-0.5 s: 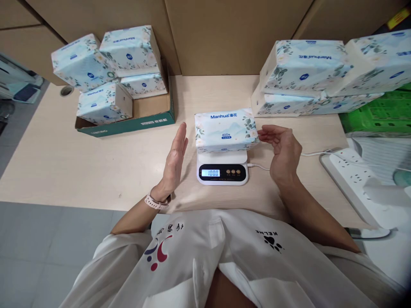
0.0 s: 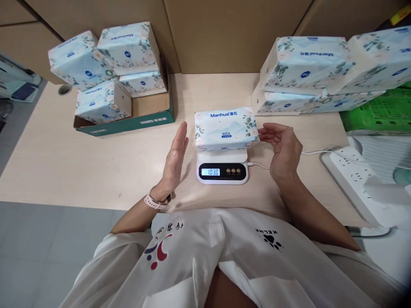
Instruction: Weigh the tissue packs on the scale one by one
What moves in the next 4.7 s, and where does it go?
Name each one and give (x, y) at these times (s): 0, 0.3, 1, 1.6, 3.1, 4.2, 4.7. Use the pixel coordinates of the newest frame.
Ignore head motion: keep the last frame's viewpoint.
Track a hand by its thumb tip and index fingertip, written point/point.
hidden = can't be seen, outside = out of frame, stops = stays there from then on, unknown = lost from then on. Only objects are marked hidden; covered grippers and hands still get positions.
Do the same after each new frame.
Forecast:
white and blue floral tissue pack: (226, 128) (226, 128) (226, 128) (226, 128) (289, 59) (410, 8) (410, 8)
right hand: (287, 127)/(263, 127) (286, 127)/(263, 128) (284, 128)/(262, 127) (287, 128)/(261, 128) (309, 89)/(324, 54) unknown

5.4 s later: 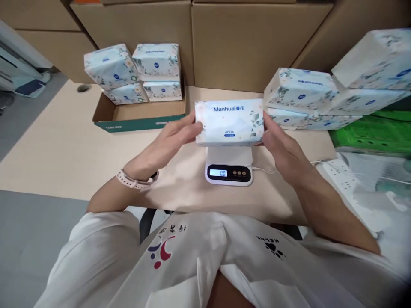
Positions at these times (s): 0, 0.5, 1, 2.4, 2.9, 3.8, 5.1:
white and blue floral tissue pack: (229, 122) (234, 135) (234, 135) (234, 135) (234, 135) (332, 56) (328, 61)
left hand: (203, 119)/(214, 112) (209, 131)/(210, 117) (192, 140)/(201, 121) (193, 140)/(199, 121) (195, 143)/(200, 126) (300, 50)/(290, 93) unknown
right hand: (264, 129)/(261, 110) (276, 138)/(263, 126) (291, 142)/(270, 128) (288, 144)/(264, 132) (279, 145)/(260, 133) (346, 57)/(379, 33) unknown

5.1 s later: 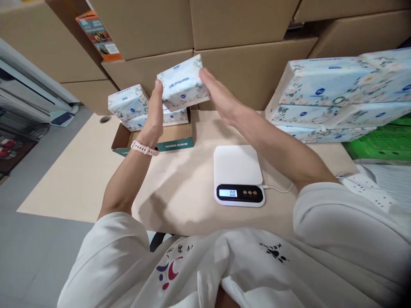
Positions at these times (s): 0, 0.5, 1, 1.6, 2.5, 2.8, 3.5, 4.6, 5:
white and blue floral tissue pack: hidden (245, 153) (242, 151) (242, 151) (242, 151) (242, 151) (242, 151) (340, 154) (349, 157)

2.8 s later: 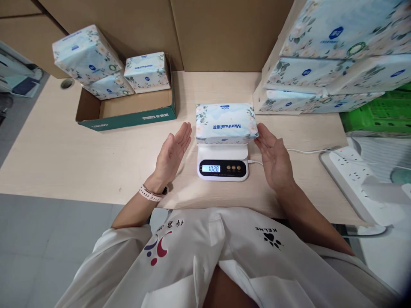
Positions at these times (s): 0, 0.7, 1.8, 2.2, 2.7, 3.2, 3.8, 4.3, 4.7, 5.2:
white and blue floral tissue pack: (226, 123) (226, 123) (332, 126) (338, 128) stops
white and blue floral tissue pack: (147, 72) (147, 72) (147, 72) (147, 72) (145, 74) (140, 71) (222, 122) (225, 125) stops
right hand: (279, 136)/(255, 123) (278, 136)/(255, 123) (367, 119)/(372, 112) (314, 95)/(314, 73) (141, 58)/(152, 58) (141, 62)/(151, 54) (248, 138)/(240, 120) (293, 139)/(281, 116) (284, 146)/(269, 125) (283, 146)/(268, 126)

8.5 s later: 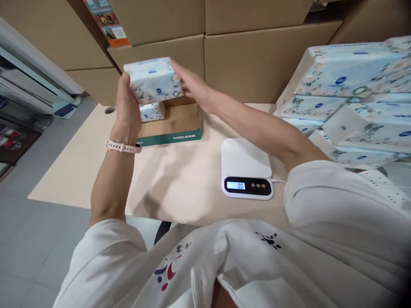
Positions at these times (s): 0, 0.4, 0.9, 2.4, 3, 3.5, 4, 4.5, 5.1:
white and blue floral tissue pack: (153, 80) (258, 128) (257, 146) (253, 145) stops
left hand: (123, 75)/(145, 68) (236, 162)/(229, 124) (234, 168)/(230, 141) (213, 158)/(216, 141) (212, 159)/(217, 142) (214, 160)/(219, 144) (214, 162)/(219, 145) (215, 164)/(218, 145) (218, 164)/(219, 145)

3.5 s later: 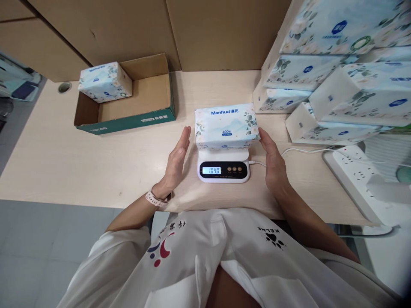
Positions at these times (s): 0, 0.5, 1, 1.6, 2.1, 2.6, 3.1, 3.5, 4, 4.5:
white and blue floral tissue pack: (227, 126) (227, 126) (227, 126) (226, 127) (246, 117) outside (397, 45) stops
white and blue floral tissue pack: (105, 82) (105, 82) (105, 82) (105, 82) (105, 82) (105, 82) (105, 82) (105, 83) (126, 82) (205, 95)
left hand: (180, 147)/(189, 126) (181, 148)/(189, 127) (183, 150)/(188, 127) (187, 150)/(189, 127) (214, 157)/(216, 118) outside/(397, 106) (81, 39)/(52, 17) (100, 79)/(96, 73) (109, 60)/(116, 72) (170, 109)/(193, 111)
right hand: (266, 153)/(258, 128) (265, 154)/(257, 127) (263, 154)/(256, 127) (262, 153)/(257, 125) (262, 153)/(273, 118) unknown

